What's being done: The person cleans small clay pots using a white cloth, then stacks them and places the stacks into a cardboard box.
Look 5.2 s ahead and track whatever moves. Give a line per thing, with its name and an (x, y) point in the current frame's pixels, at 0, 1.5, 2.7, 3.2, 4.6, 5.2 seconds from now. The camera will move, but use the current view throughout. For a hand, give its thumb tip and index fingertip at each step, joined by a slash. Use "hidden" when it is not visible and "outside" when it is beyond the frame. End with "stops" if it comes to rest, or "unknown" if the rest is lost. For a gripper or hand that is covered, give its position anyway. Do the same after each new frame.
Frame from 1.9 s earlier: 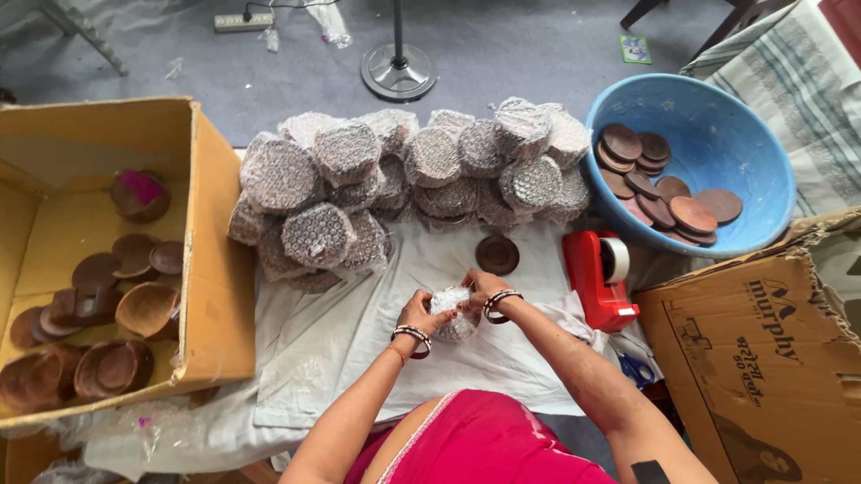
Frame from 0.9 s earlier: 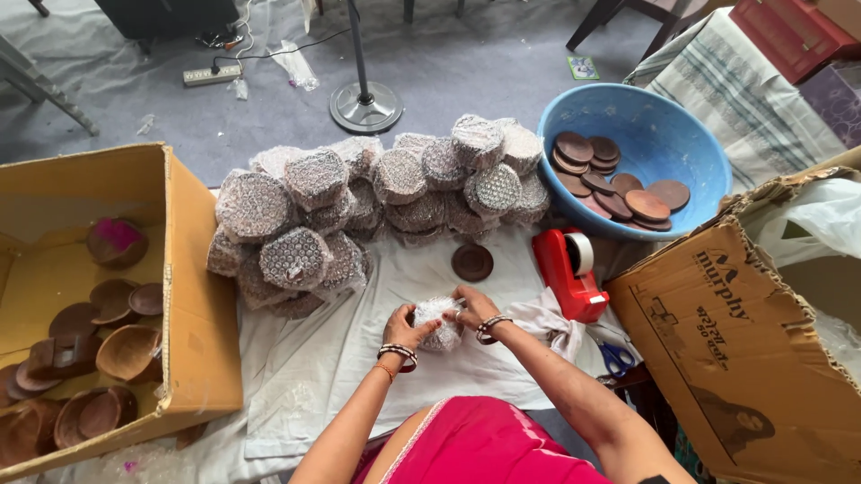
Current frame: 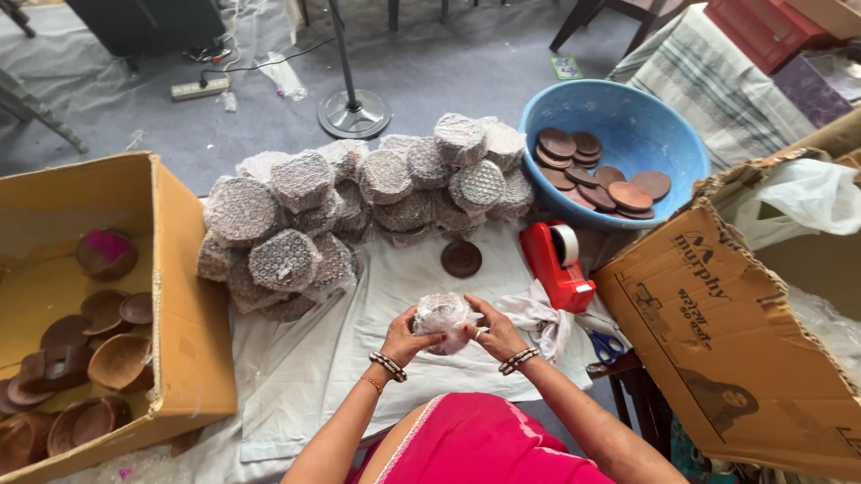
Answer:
bubble-wrapped clay pot: (443, 323) (422, 323) stops
left hand: (445, 337)/(437, 309) (424, 324)/(422, 320) stops
right hand: (462, 328)/(467, 295) (435, 342)/(429, 312) (582, 270)/(585, 277) (572, 271)/(574, 282) (577, 297)/(586, 314) (583, 296)/(591, 313)

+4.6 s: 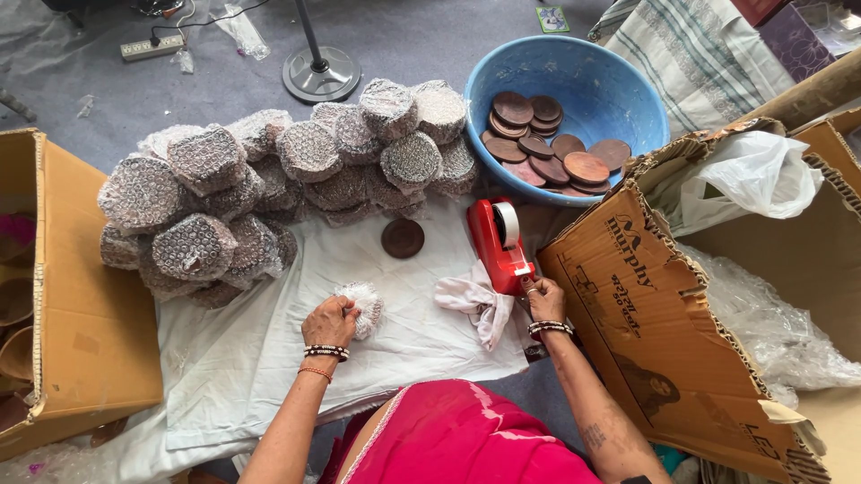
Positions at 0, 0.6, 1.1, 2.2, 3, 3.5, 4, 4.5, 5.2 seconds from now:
strip of clear tape: (525, 278) (529, 273) (540, 284) (344, 282) (355, 298) (354, 299) hidden hidden hidden
right hand: (523, 277)/(532, 294) (528, 276)/(536, 294) (539, 290)/(550, 298) (349, 277)/(351, 289) (359, 296)/(370, 309) (354, 302)/(365, 317) (358, 309)/(371, 325) (359, 319)/(382, 333) (384, 326)/(389, 328)

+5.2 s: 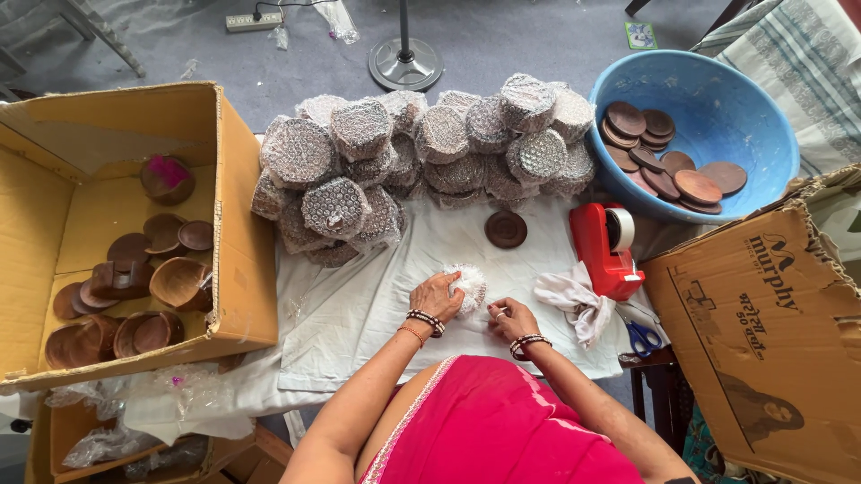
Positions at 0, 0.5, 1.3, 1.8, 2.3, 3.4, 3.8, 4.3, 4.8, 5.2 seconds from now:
strip of clear tape: hidden hidden hidden hidden hidden (633, 287) (637, 295) (492, 280) (471, 272) hidden
right hand: (488, 306)/(490, 309) (483, 300)/(484, 293) (472, 288)/(488, 269) (565, 270)/(567, 267) (629, 254)/(636, 266) (629, 284)/(628, 295) (634, 299)/(632, 305) (499, 272)/(495, 276) (470, 270)/(475, 285) (471, 274)/(470, 283)

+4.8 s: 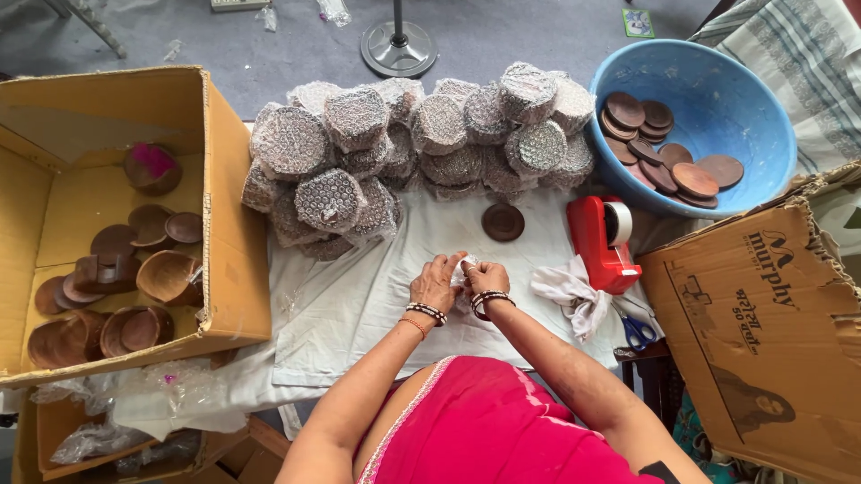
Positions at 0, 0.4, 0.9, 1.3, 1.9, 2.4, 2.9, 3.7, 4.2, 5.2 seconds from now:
bubble-wrapped clay pot: (461, 278) (461, 278) (467, 281) (467, 278) (467, 281) (462, 274) (417, 259) (426, 212) (417, 179) (426, 148)
left hand: (458, 289)/(462, 253) (452, 288)/(460, 262) (458, 290)/(459, 263) (454, 289)/(459, 262) (480, 328)/(479, 272) (474, 301)/(465, 255) (380, 251)/(411, 249) (417, 219)/(419, 220) (413, 186)/(407, 187) (421, 155)/(414, 166)
right hand: (464, 262)/(470, 278) (466, 267)/(464, 275) (465, 289)/(469, 307) (466, 291)/(472, 312) (504, 308)/(504, 324) stops

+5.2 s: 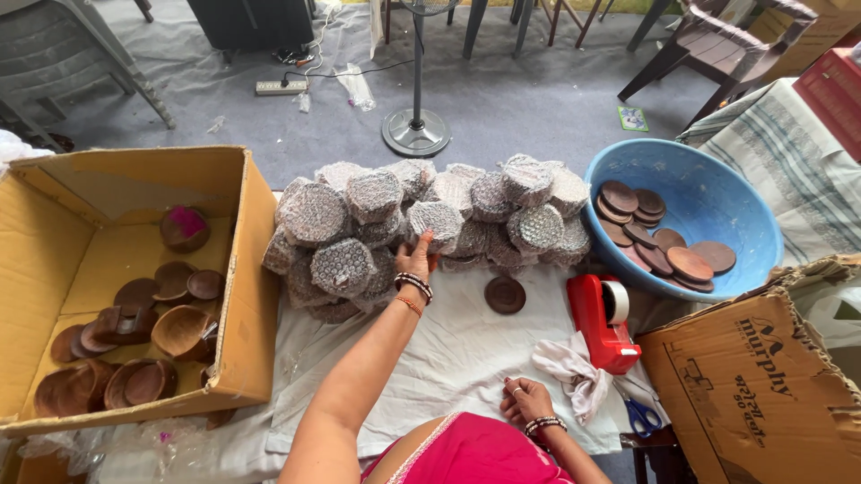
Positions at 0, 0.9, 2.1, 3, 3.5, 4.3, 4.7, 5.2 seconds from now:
bubble-wrapped clay pot: (435, 225) (466, 182) stops
white cleaning cloth: (573, 372) (573, 372) (573, 372) (573, 372) (573, 372) (574, 360) (593, 361) (595, 368)
left hand: (429, 230)/(423, 240) (464, 186)/(435, 203) (428, 373)/(430, 346) (421, 381)/(424, 354) (425, 380)/(426, 358) (495, 382)/(494, 350) (487, 393)/(481, 365) (472, 398)/(471, 380)
right hand: (507, 379)/(506, 394) (505, 375)/(502, 391) (504, 377)/(501, 393) (505, 387)/(502, 402) (506, 390)/(505, 403) (546, 388)/(551, 373) (548, 364)/(553, 360) (546, 354)/(552, 353)

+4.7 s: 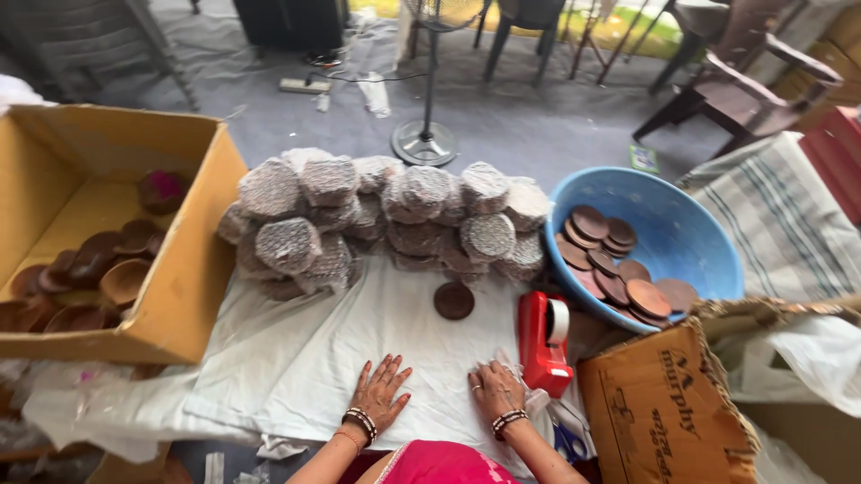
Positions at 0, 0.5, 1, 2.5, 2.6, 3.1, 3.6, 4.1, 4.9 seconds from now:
white cleaning cloth: (518, 383) (522, 391) (416, 344) (441, 357) (440, 356) (427, 352) (401, 368) stops
light brown clay pot: (125, 281) (125, 281) (125, 281) (151, 261) (142, 246) (225, 259) (362, 350) (368, 350) (363, 304)
clear plastic scrap: hidden hidden hidden (164, 258) (148, 236) (222, 232) (375, 344) (387, 337) (422, 364)
left hand: (407, 395)/(409, 368) (390, 397)/(395, 380) (233, 283)/(237, 264) (146, 260)/(144, 250) (127, 245)/(130, 242) (196, 256)/(211, 250) (353, 332)/(359, 341) (365, 337)/(368, 344) (351, 296)/(359, 299)
right hand: (472, 377)/(480, 375) (475, 369)/(483, 370) (407, 340)/(414, 341) (403, 359)/(415, 334) (401, 360)/(415, 333) (400, 358)/(414, 333) (395, 334)/(390, 319) (406, 331)/(405, 317) (428, 375)/(424, 369)

